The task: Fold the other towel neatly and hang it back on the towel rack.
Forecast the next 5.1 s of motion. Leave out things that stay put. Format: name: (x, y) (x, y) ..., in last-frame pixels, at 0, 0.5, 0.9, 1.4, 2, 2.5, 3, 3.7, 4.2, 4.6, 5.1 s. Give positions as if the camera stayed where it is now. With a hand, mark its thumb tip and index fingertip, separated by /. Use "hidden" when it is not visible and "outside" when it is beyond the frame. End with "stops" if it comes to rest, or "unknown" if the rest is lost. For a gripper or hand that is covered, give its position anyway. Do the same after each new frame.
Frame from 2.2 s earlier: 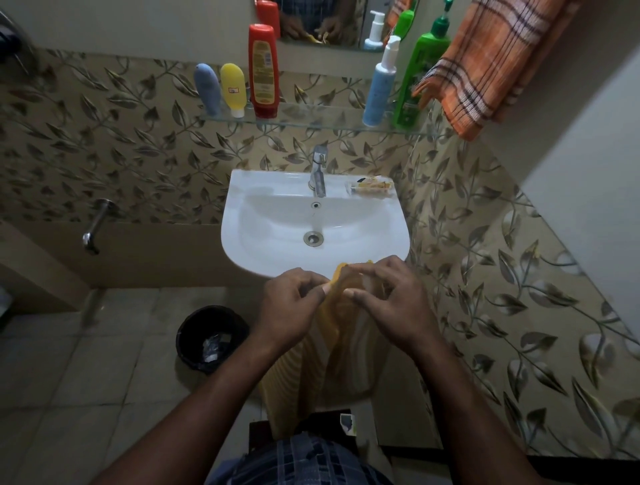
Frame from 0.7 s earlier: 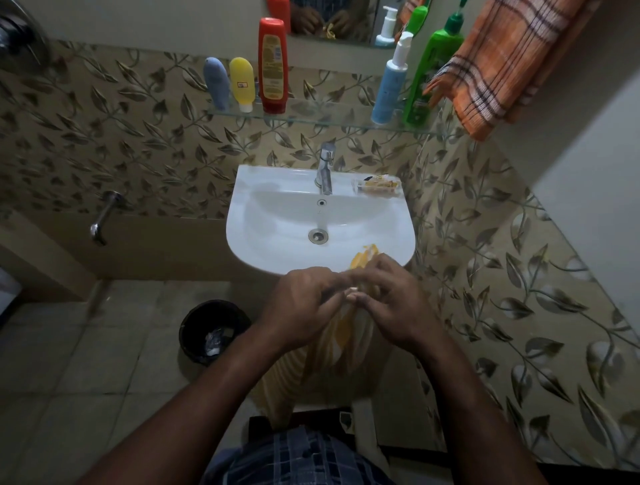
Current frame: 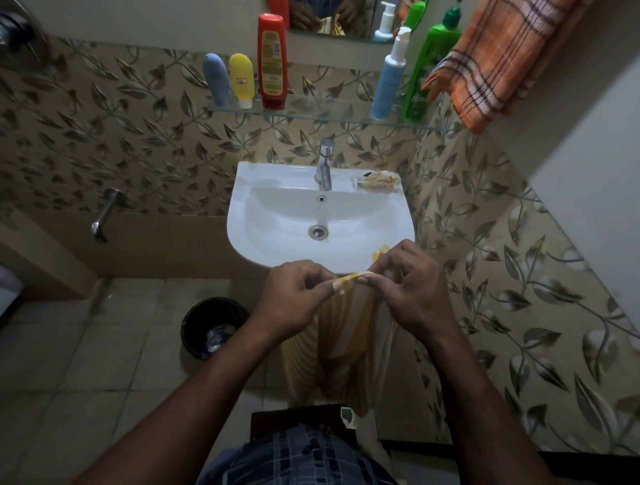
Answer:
yellow and white striped towel: (338, 344) (335, 351) (327, 351) (341, 348) (326, 349) (335, 345) (354, 330) (329, 347) (349, 340) (339, 339) (330, 347)
left hand: (340, 281)/(340, 286) (344, 287)/(345, 288) (350, 281)/(351, 283) (341, 277)/(344, 276) (361, 281)/(366, 277) (344, 278)/(339, 276) (343, 287)/(344, 282) (341, 287)/(328, 286) (347, 276)/(343, 281) (338, 264)/(338, 270) (350, 273)/(357, 271)
right hand: (363, 277)/(375, 273) (349, 295)/(347, 272) (356, 285)/(370, 287) (379, 269)/(392, 271) (365, 285)/(363, 280) (375, 277)/(383, 274) (371, 276)/(384, 274) (379, 279)/(386, 273) (383, 270)/(397, 269) (374, 273)/(388, 271) (352, 280)/(357, 268)

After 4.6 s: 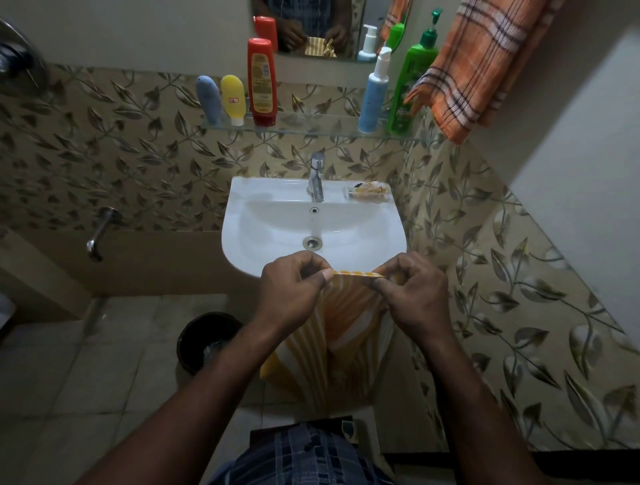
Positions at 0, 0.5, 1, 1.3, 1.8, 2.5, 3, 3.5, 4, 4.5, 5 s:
yellow and white striped towel: (332, 344) (324, 352) (335, 353) (348, 340) (334, 342) (327, 352) (338, 340) (341, 349) (322, 340) (330, 330) (321, 345)
left hand: (330, 271)/(329, 276) (341, 278)/(347, 277) (336, 294)/(334, 293) (338, 295)/(328, 299) (340, 287)/(325, 289) (342, 289)/(335, 286) (336, 293)/(332, 289) (332, 319)/(368, 308) (301, 266)/(294, 266) (327, 288)/(327, 281) (341, 270)/(340, 265)
right hand: (365, 279)/(378, 276) (343, 286)/(348, 274) (364, 277)/(374, 278) (370, 273)/(380, 275) (371, 274)/(378, 272) (353, 287)/(349, 280) (365, 280)/(362, 272) (369, 271)/(363, 263) (393, 258)/(398, 238) (366, 268)/(369, 249) (351, 275)/(353, 267)

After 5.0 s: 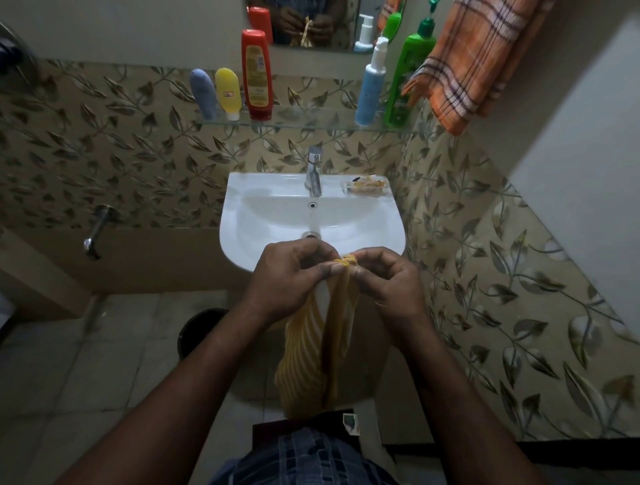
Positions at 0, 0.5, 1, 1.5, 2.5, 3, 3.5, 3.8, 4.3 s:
yellow and white striped towel: (320, 340) (315, 339) (318, 318) (307, 331) (317, 320) (315, 335) stops
left hand: (339, 265)/(339, 260) (335, 254)/(330, 252) (329, 250)/(329, 252) (328, 247)/(326, 245) (334, 245)/(333, 245) (333, 245)/(332, 244) (328, 247)/(326, 249) (337, 244)/(334, 241) (332, 245)/(331, 243)
right hand: (349, 270)/(352, 262) (346, 262)/(346, 257) (343, 255)/(344, 252) (343, 253)/(347, 251) (350, 245)/(353, 241) (351, 250)/(351, 245) (345, 255)/(345, 251) (351, 248)/(353, 247) (349, 251)/(350, 248)

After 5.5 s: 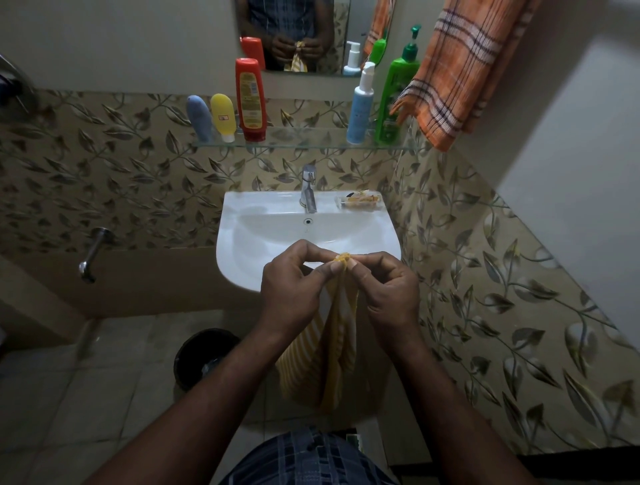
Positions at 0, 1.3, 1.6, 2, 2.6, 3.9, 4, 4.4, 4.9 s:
yellow and white striped towel: (324, 342) (348, 339) (363, 313) (366, 301) (317, 298) (321, 294) (324, 295) (323, 298) (314, 290)
left hand: (338, 261)/(333, 261) (366, 265)/(362, 264) (354, 305)/(346, 306) (298, 315)/(300, 305) (245, 259)/(232, 263) (246, 261)/(246, 254) (254, 258)/(241, 256) (254, 254)/(239, 255) (246, 240)/(238, 239)
right hand: (351, 262)/(352, 262) (373, 256)/(376, 251) (400, 230)/(397, 225) (410, 215)/(405, 205) (410, 232)/(405, 222) (423, 237)/(414, 224) stops

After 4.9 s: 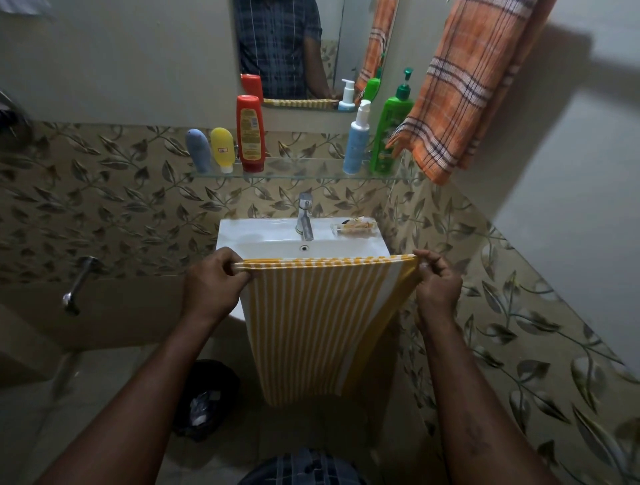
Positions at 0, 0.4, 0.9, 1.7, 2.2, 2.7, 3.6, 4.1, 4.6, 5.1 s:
yellow and white striped towel: (318, 325) (315, 323) (312, 317) (324, 324) (344, 338) (328, 330) (341, 341) (340, 350) stops
left hand: (247, 274)/(240, 274) (250, 268)/(250, 267) (251, 243)/(250, 243) (258, 243)/(253, 253) (301, 257)/(294, 263) (255, 251)/(251, 258) (346, 263)/(337, 264) (344, 262)/(342, 264) (343, 261)/(342, 259) (342, 257)/(340, 253)
right hand: (421, 265)/(415, 252) (417, 264)/(412, 249) (423, 257)/(417, 243) (430, 256)/(425, 245) (412, 261)/(403, 254) (429, 268)/(423, 261) (361, 262)/(367, 244) (359, 264)/(363, 260) (356, 262)/(360, 258) (355, 261)/(360, 251)

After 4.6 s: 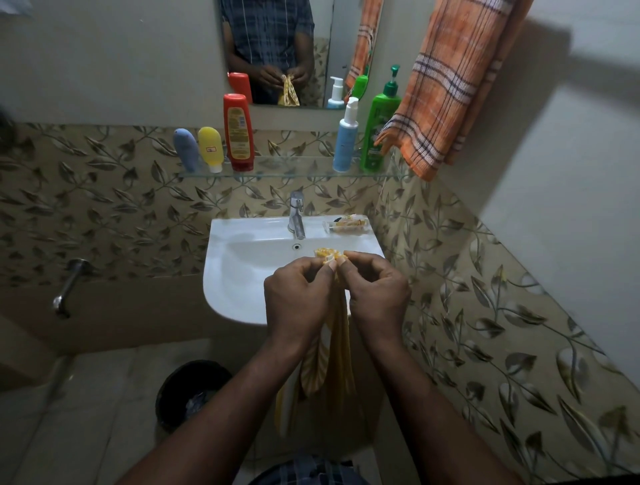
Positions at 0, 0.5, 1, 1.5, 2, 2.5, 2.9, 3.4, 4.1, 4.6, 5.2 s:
yellow and white striped towel: (324, 346) (326, 345) (323, 347) (334, 321) (373, 306) (362, 309) (362, 311) (368, 306) (378, 299) (362, 317) (349, 317)
left hand: (330, 258)/(328, 256) (328, 254)/(327, 251) (331, 254)/(326, 241) (297, 260)/(295, 252) (275, 298)/(283, 287) (268, 283)/(271, 274) (267, 282)/(280, 269) (274, 293)/(281, 286) (298, 320)/(293, 316) (288, 300)/(283, 302) (278, 283)/(268, 288)
right hand: (343, 259)/(347, 255) (341, 258)/(346, 249) (341, 255)/(348, 248) (410, 239)/(414, 233) (459, 228)/(459, 220) (458, 227)/(459, 217) (461, 225)/(462, 216) (459, 223)/(459, 214) (453, 211)/(452, 200) (454, 233)/(450, 223) (450, 242)/(447, 232)

